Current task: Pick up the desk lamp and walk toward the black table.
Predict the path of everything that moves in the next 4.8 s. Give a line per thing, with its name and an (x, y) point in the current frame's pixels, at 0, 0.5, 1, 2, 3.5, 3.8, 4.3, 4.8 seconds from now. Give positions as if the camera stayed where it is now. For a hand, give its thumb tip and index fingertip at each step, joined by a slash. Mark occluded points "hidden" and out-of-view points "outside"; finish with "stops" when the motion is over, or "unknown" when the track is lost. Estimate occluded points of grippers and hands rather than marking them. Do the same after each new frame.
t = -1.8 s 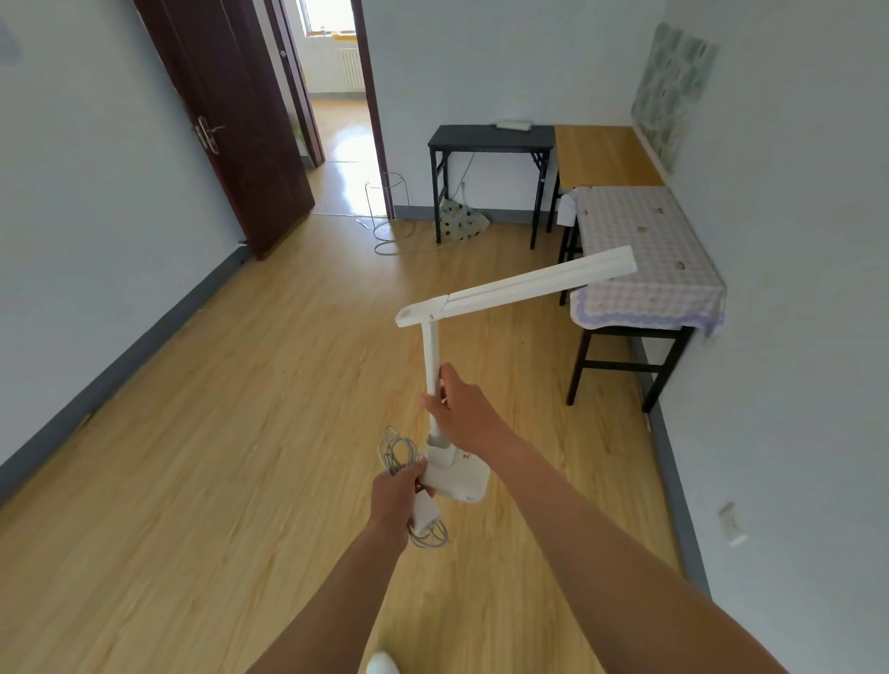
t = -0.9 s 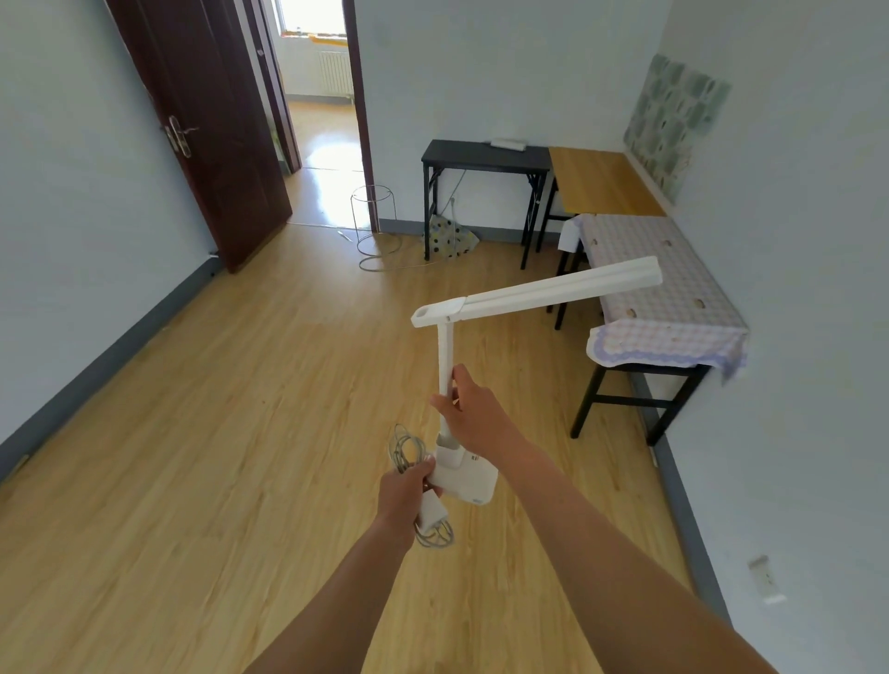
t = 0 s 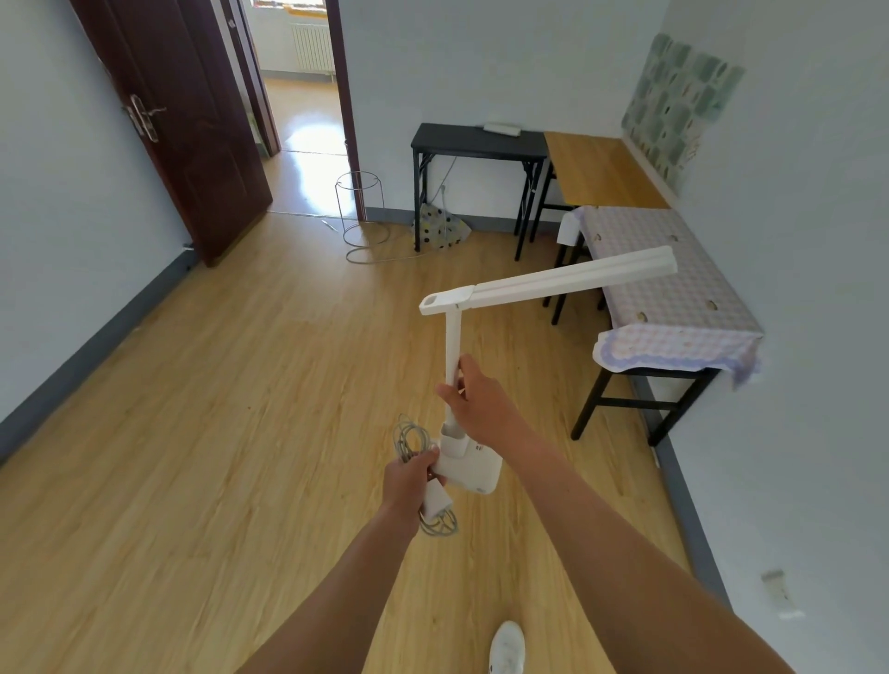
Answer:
white desk lamp: (453, 354) (470, 295) (489, 267) (435, 213) (487, 169) (499, 163) (501, 148) (491, 136)
white plug adapter with cord: (435, 497) (462, 425) (483, 391) (425, 316) (476, 251) (487, 243) (486, 223) (471, 204)
left hand: (436, 453)/(437, 464) (460, 386)/(461, 397) (479, 356)/(481, 365) (426, 288)/(426, 296) (477, 233)/(477, 237) (489, 223)/(489, 229) (488, 206)/(488, 211) (475, 188)/(476, 192)
right hand: (436, 383)/(450, 379) (460, 320)/(472, 317) (482, 291)/(493, 290) (424, 229)/(435, 230) (481, 184)/(489, 186) (491, 179)/(500, 179) (493, 162)/(499, 163) (481, 148)/(488, 149)

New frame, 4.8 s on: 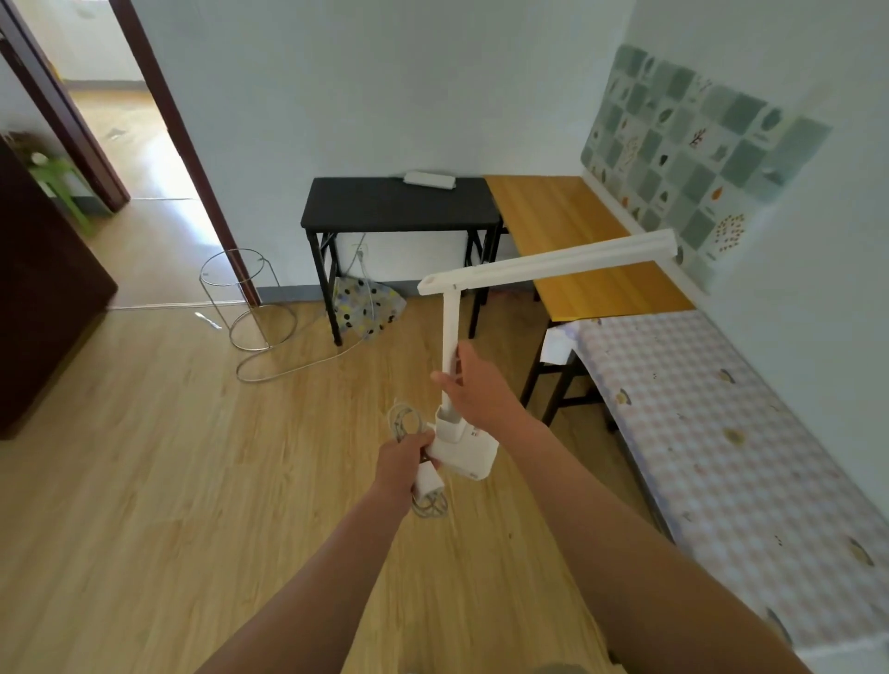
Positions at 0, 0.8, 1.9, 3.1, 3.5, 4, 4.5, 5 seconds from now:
white desk lamp: (450, 339) (463, 262) (457, 200) (393, 156) (408, 130) (397, 123) (406, 107) (420, 104)
white plug adapter with cord: (428, 479) (448, 393) (451, 319) (395, 255) (410, 223) (401, 212) (402, 187) (403, 177)
left hand: (431, 437)/(434, 444) (447, 360)/(449, 366) (450, 292)/(451, 299) (394, 234)/(395, 239) (407, 203)/(408, 209) (397, 192)/(398, 200) (402, 170)/(402, 177) (411, 161)/(410, 166)
right hand: (434, 373)/(447, 367) (451, 298)/(461, 292) (448, 235)/(457, 233) (389, 190)/(395, 182) (402, 161)/(409, 157) (393, 152)/(397, 147) (400, 131)/(407, 129) (414, 125)/(421, 125)

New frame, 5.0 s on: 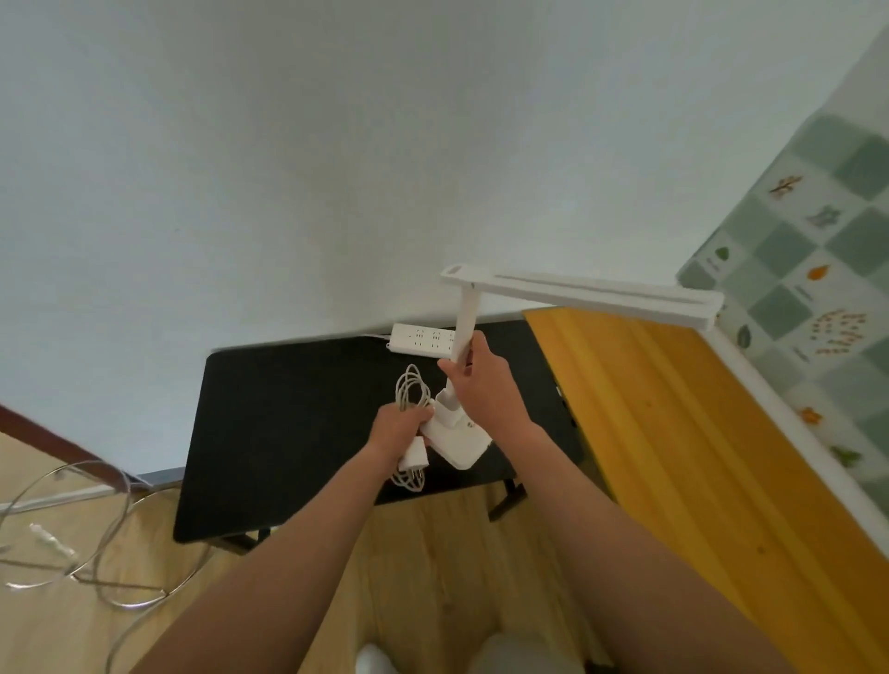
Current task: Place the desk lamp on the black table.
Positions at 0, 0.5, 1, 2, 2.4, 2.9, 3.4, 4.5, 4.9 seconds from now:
white desk lamp: (465, 331) (437, 346) (416, 358) (383, 374) (382, 380) (375, 376) stops
white plug adapter with cord: (414, 453) (402, 406) (361, 409) (349, 390) (337, 384) (334, 367) (340, 343) (475, 323) (474, 330)
left hand: (430, 411)/(426, 411) (421, 373)/(418, 379) (367, 371)/(364, 377) (347, 366)/(346, 368) (336, 357)/(338, 362) (326, 340)/(336, 347) (327, 327)/(331, 332) (359, 385)/(362, 365) (380, 378)/(378, 374)

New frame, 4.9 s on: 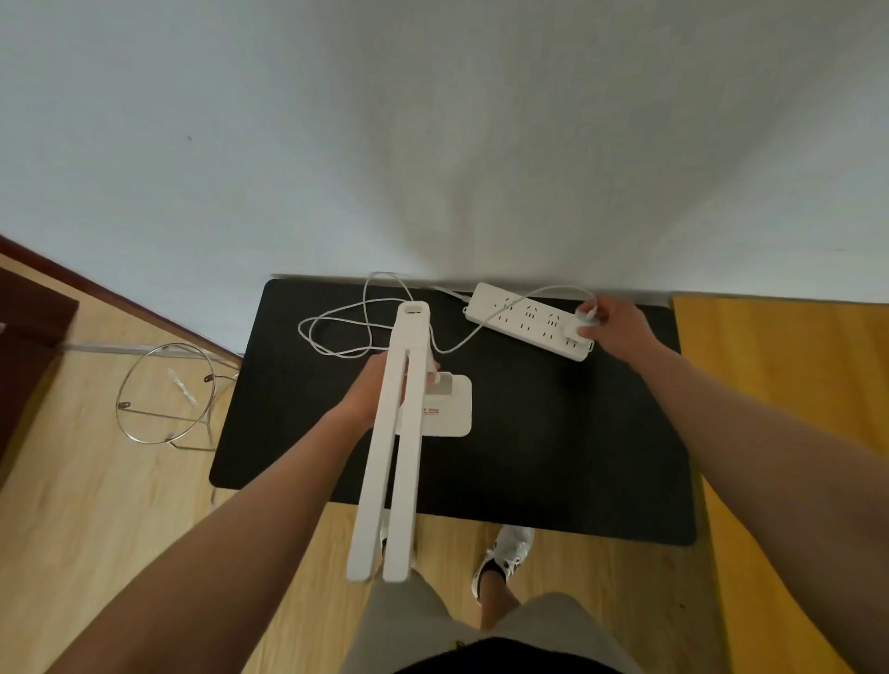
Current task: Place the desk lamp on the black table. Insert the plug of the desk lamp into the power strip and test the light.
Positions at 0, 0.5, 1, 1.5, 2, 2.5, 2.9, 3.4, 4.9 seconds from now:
white plug adapter with cord: (586, 321) (585, 327) (574, 327) (575, 335) stops
left hand: (433, 379)/(433, 370) (433, 380)/(426, 372) (432, 378)/(423, 369) (430, 379)/(424, 371) (406, 404)/(405, 378) (351, 436)/(343, 394) (311, 466)/(315, 422) (298, 468)/(302, 427) (295, 478)/(300, 447)
right hand: (580, 333)/(581, 316) (579, 341)/(581, 321) (571, 343)/(575, 322) (572, 349)/(578, 327) (579, 373)/(598, 331) (463, 449)/(489, 414) (386, 506)/(407, 461) (390, 479)/(409, 436) (396, 489)/(407, 445)

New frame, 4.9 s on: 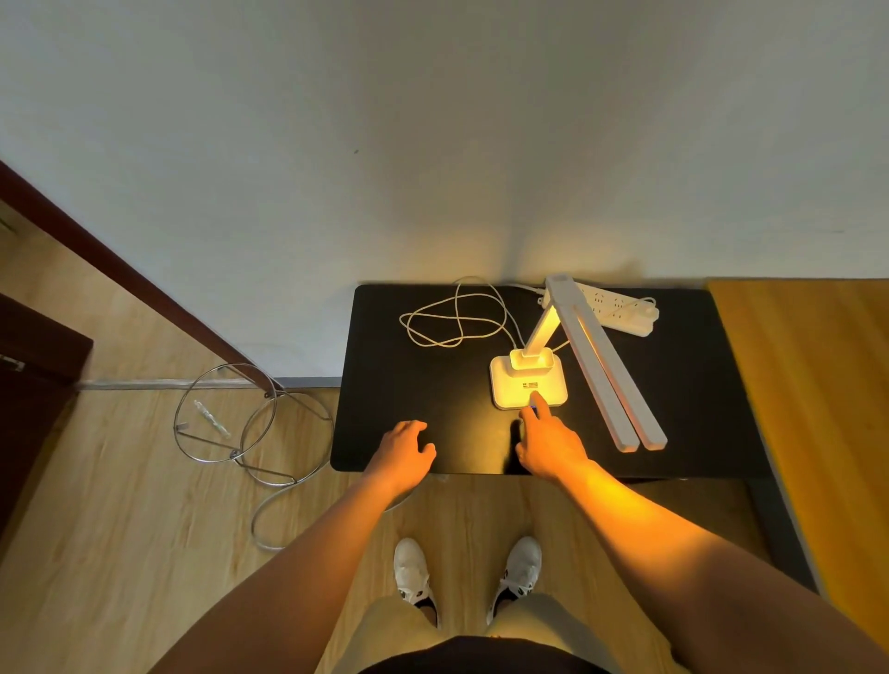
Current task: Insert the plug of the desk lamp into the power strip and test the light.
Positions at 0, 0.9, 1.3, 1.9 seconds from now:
right hand: (521, 446)/(521, 410) (524, 447)/(533, 390) stops

